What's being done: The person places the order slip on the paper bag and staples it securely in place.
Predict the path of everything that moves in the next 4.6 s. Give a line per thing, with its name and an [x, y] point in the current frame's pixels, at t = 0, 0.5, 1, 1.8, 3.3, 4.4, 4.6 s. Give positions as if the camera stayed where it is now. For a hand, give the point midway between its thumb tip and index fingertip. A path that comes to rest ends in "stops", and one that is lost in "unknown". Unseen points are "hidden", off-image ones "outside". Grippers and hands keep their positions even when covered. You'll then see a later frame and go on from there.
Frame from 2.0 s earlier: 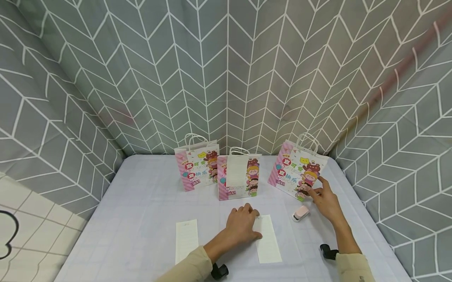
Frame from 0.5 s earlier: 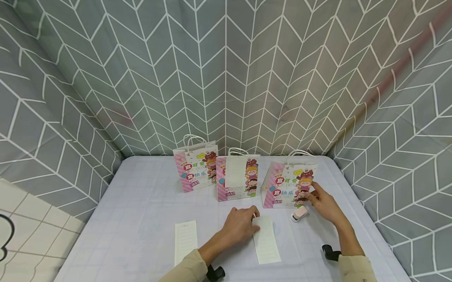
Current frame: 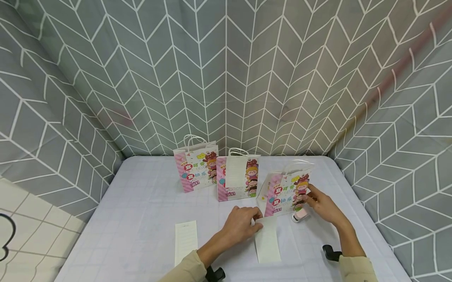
pink cartoon paper bag: [286, 193] [282, 192] [277, 193] [266, 196] [250, 204] stops
white order slip: [266, 240] [266, 237] [266, 230] [263, 212] [248, 201] stops
left hand: [262, 226] [263, 223] [263, 220] [257, 208] [241, 185] stops
right hand: [303, 190] [298, 192] [294, 193] [283, 198] [268, 205] [264, 193] [261, 187]

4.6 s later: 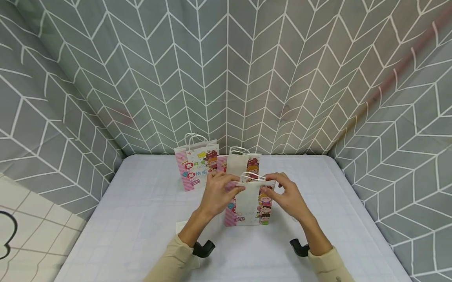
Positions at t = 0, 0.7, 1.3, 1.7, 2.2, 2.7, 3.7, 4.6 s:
right hand: [261, 186] [259, 186] [260, 186] [260, 186] [261, 187] [261, 186] [300, 206] [298, 210]

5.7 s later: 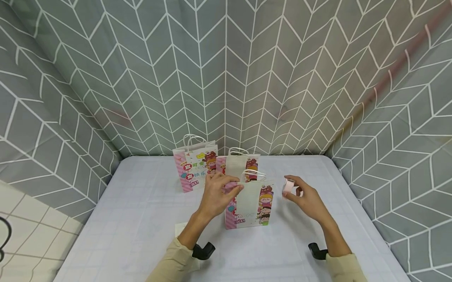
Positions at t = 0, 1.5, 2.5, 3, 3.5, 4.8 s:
small pink stapler: [288, 186] [257, 173] [251, 179] stops
right hand: [284, 186] [254, 175] [246, 183] stops

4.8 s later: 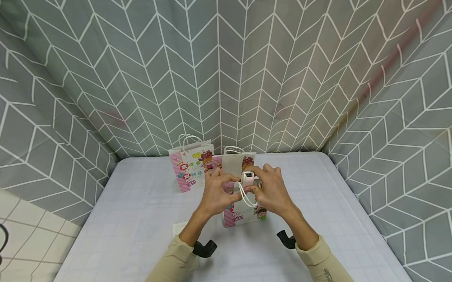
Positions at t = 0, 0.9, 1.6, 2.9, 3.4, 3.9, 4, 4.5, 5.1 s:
pink cartoon paper bag: [245, 204] [244, 204] [244, 204] [245, 200] [249, 198] [256, 191] [256, 190] [255, 183] [255, 178]
white order slip: [243, 204] [242, 204] [242, 204] [244, 196] [248, 193] [255, 185] [254, 185] [254, 178] [254, 173]
small pink stapler: [247, 179] [247, 180] [246, 179] [265, 164] [292, 170] [295, 189] [295, 191] [296, 194] [296, 197]
left hand: [243, 188] [242, 189] [242, 188] [223, 198] [226, 197] [234, 192] [235, 191] [236, 184] [236, 179]
right hand: [242, 182] [242, 182] [242, 182] [262, 165] [291, 168] [294, 187] [295, 189] [296, 193] [298, 193]

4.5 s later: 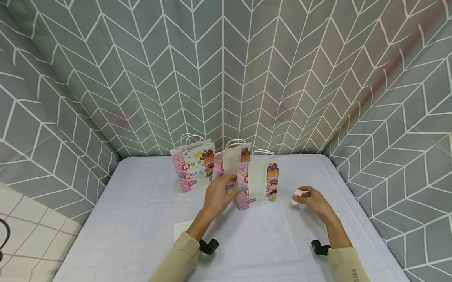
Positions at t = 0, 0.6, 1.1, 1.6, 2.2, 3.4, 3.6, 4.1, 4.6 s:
pink cartoon paper bag with attached slip: [231, 167] [231, 163] [239, 172] stops
left hand: [238, 185] [238, 180] [237, 180] [218, 182] [190, 198] [183, 227] stops
right hand: [297, 194] [300, 194] [300, 192] [299, 173] [287, 166] [217, 157] [212, 155] [202, 149] [202, 146]

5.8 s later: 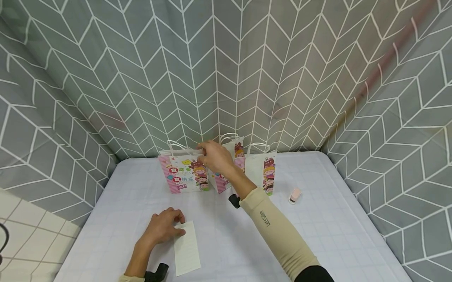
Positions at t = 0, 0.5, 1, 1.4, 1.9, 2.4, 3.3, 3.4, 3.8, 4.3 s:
pink cartoon paper bag: [184, 172] [184, 173] [182, 175] [182, 175] [182, 180] [187, 184] [194, 191] [197, 193] [204, 195] [208, 195]
white order slip: [186, 248] [187, 249] [187, 248] [185, 245] [185, 242] [189, 234] [199, 209] [201, 206] [206, 199] [210, 192]
left hand: [180, 231] [181, 232] [182, 232] [183, 226] [183, 222] [185, 215] [187, 204] [188, 201] [193, 194] [198, 185]
right hand: [195, 154] [194, 156] [190, 160] [190, 161] [191, 165] [198, 168] [209, 171] [211, 170] [219, 173] [223, 175]

